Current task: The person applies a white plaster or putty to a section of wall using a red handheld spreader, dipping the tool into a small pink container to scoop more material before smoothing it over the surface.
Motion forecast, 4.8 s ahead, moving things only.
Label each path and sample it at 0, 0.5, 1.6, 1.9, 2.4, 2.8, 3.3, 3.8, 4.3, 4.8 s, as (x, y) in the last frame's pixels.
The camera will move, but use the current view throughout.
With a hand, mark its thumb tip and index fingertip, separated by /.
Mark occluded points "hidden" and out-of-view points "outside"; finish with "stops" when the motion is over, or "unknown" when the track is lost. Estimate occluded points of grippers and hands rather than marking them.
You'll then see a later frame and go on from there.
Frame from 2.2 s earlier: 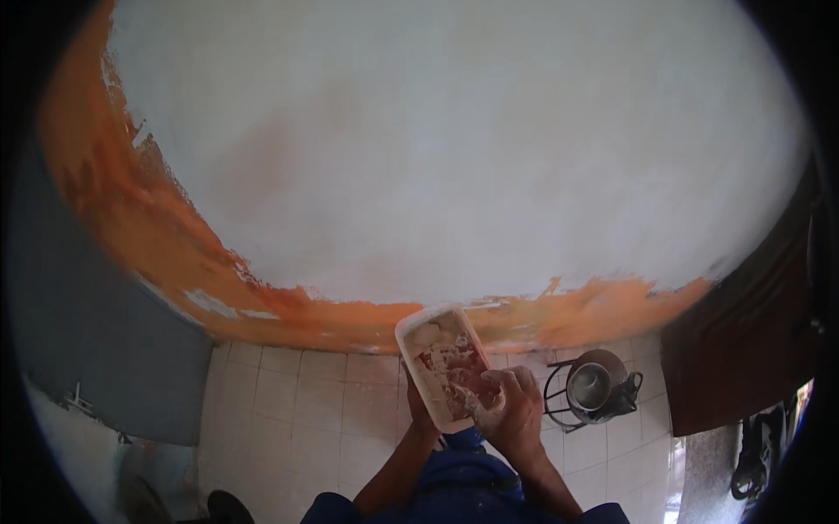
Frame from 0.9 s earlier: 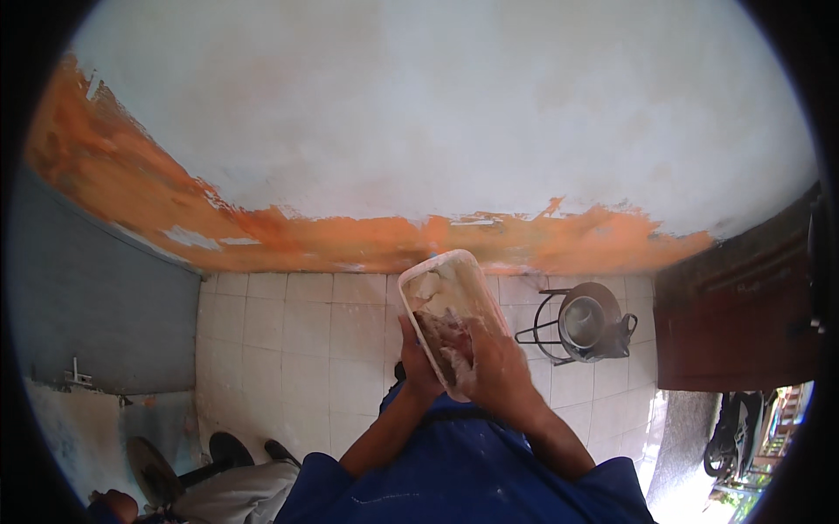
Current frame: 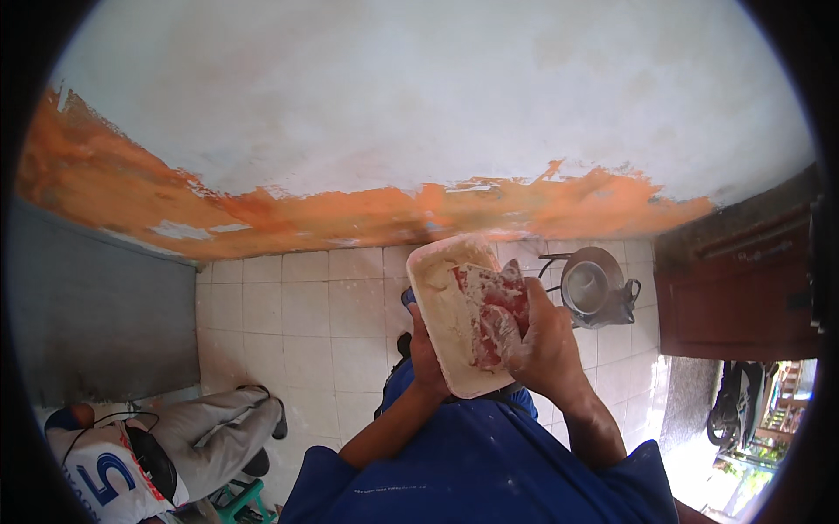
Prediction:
pink plastic putty container: (463, 317) (458, 324) (456, 326) (459, 322) (466, 320) (479, 335) (464, 325) (461, 326) (473, 334) (463, 325)
red plaster spreader: (493, 310) (477, 331) (459, 317) (463, 314) (483, 331) (471, 322) (489, 322) (470, 326) (460, 309) (462, 332)
left hand: (411, 306)/(464, 284) (405, 315)/(459, 292) (407, 322)/(451, 300) (409, 316)/(456, 294) (408, 309)/(460, 290) (423, 318)/(472, 301) (410, 315)/(460, 291) (408, 320)/(458, 296) (412, 322)/(461, 298) (401, 319)/(453, 296)
right hand: (502, 327)/(513, 294) (486, 358)/(500, 321) (467, 334)/(476, 295) (474, 328)/(481, 287) (493, 360)/(507, 310) (483, 338)/(496, 295) (497, 348)/(510, 299) (484, 345)/(498, 310) (474, 332)/(483, 292) (471, 352)/(482, 320)

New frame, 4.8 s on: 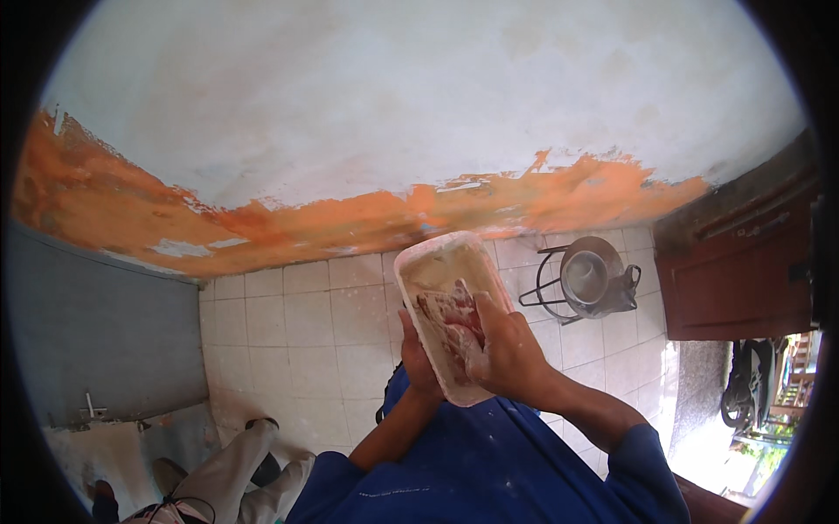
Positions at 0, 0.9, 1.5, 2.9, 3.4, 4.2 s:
pink plastic putty container: (455, 317) (441, 311) (438, 311) hidden (442, 317) (428, 315)
red plaster spreader: (452, 324) (472, 311) (463, 312) (441, 316) (434, 312) (449, 311)
right hand: (463, 343)/(471, 310) (483, 342)/(499, 299) (479, 326)/(489, 298) (457, 343)/(465, 305) (449, 333)/(460, 301) (459, 336)/(475, 297)

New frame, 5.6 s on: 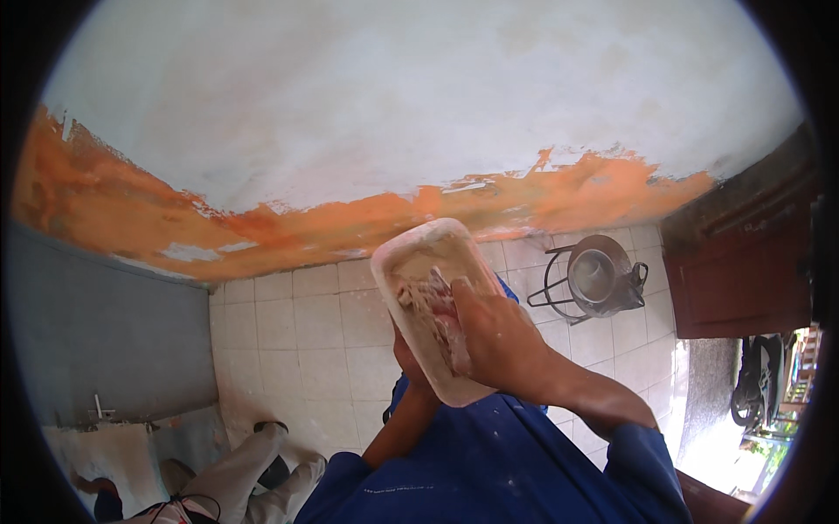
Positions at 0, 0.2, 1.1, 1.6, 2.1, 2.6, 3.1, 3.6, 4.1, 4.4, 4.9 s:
pink plastic putty container: (438, 310) (447, 311) (439, 313) (445, 316) (431, 311) (435, 315) (452, 317) (448, 315) (471, 319) (464, 316) (473, 324)
red plaster spreader: (431, 310) (450, 307) (446, 316) (469, 292) (485, 291) (486, 317) (472, 292) (460, 311) (441, 337) (471, 327) (494, 306)
left hand: (395, 313)/(424, 284) (396, 312)/(432, 281) (388, 317)/(423, 286) (389, 316)/(427, 279) (380, 318)/(413, 282) (390, 317)/(425, 286) (399, 313)/(433, 282) (399, 310)/(438, 282) (406, 311)/(454, 294) (407, 312)/(453, 286) (424, 315)/(468, 292)
right hand: (452, 337)/(458, 298) (473, 333)/(479, 296) (463, 339)/(472, 309) (485, 306)/(494, 287) (498, 308)/(513, 286) (499, 332)/(501, 292) (492, 311)/(489, 281) (478, 324)/(489, 302) (449, 366)/(458, 321) (497, 349)/(502, 310) (513, 341)/(511, 305)

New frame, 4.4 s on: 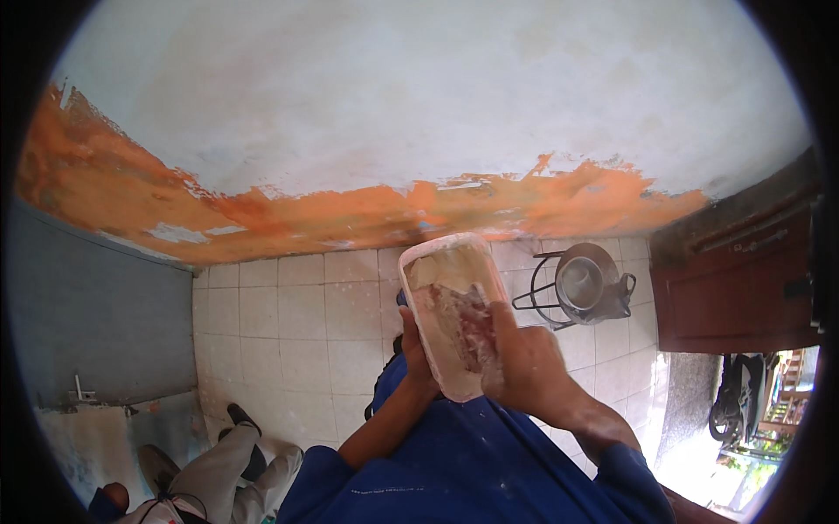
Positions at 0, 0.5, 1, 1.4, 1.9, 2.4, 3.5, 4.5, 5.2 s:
pink plastic putty container: (456, 316) (465, 325) (465, 323) (460, 322) (443, 313) (461, 325) (465, 321) (457, 297) (442, 295)
red plaster spreader: (465, 327) (489, 308) (510, 302) (515, 305) (493, 328) (464, 347) (489, 334) (529, 280) (511, 258)
left hand: (399, 308)/(447, 284) (416, 313)/(462, 292) (410, 307)/(456, 287) (405, 307)/(449, 287) (395, 309)/(433, 287) (397, 315)/(449, 296) (406, 308)/(458, 290) (402, 293)/(448, 269) (384, 300)/(432, 264)
right hand: (491, 352)/(498, 313) (506, 345)/(506, 308) (519, 316)/(525, 295) (526, 320)/(533, 299) (509, 348)/(518, 324) (480, 365)/(487, 335) (507, 333)/(501, 316) (534, 315)/(527, 281) (524, 281)/(509, 244)

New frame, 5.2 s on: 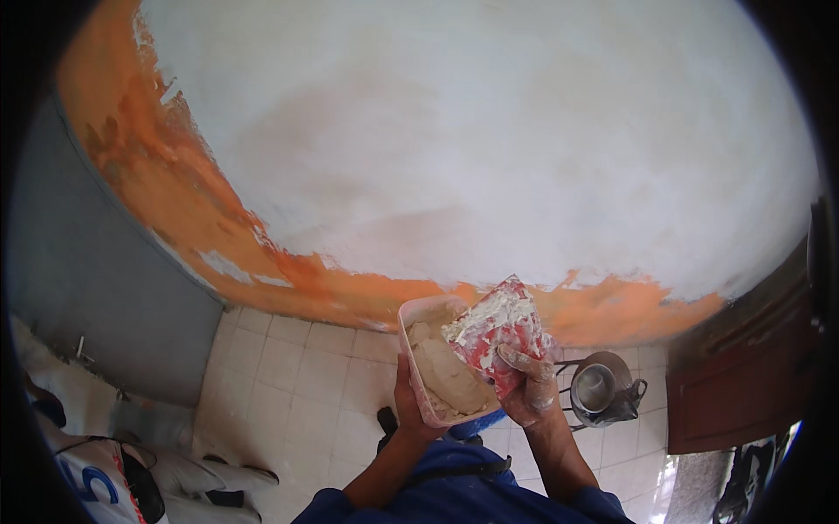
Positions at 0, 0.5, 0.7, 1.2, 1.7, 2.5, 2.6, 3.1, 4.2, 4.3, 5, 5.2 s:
pink plastic putty container: (447, 362) (422, 354) (432, 353) (441, 353) (450, 360) (388, 201) (388, 201) (388, 182) (427, 156) stops
red plaster spreader: (501, 334) (491, 328) (501, 328) (503, 331) (505, 326) outside outside outside outside outside outside outside
left hand: (401, 355)/(444, 337) (371, 348)/(417, 332) (383, 347)/(432, 333) (395, 356)/(444, 335) (408, 347)/(451, 330) (343, 216)/(385, 188) (344, 216)/(382, 189) (350, 191)/(385, 177) (443, 166)/(415, 157) stops
right hand: (507, 351)/(502, 325) (501, 352)/(505, 324) (506, 354)/(506, 325) (508, 355)/(514, 321) (508, 346)/(514, 315) outside outside outside outside outside outside (389, 15)/outside

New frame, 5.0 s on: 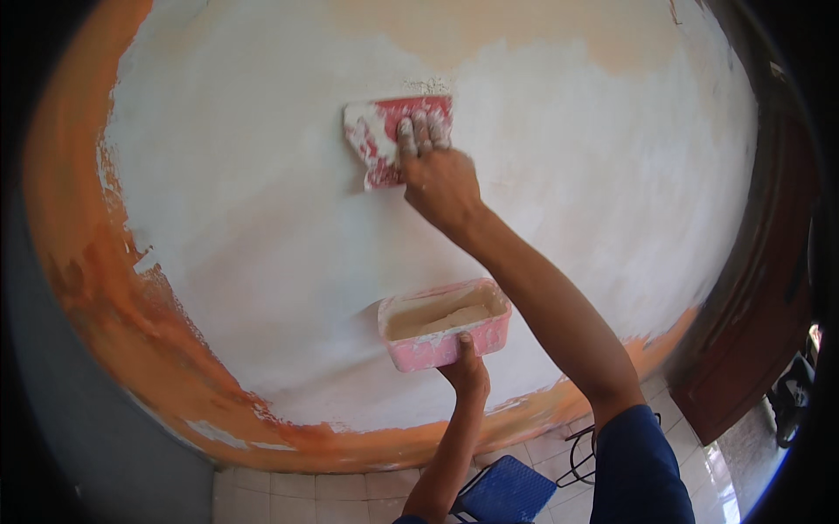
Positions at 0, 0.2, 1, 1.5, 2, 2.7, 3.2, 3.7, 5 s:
red plaster spreader: (399, 136) (395, 177) (411, 168) (409, 184) (421, 117) (416, 136) (408, 116) (422, 104) (425, 151)
right hand: (418, 168)/(407, 128) (415, 198)/(406, 164) (435, 177)/(430, 167) (437, 195)/(422, 179) (426, 149)/(428, 137) (431, 152)/(426, 146) (422, 140)/(410, 124) (447, 136)/(433, 110) (447, 172)/(435, 152)

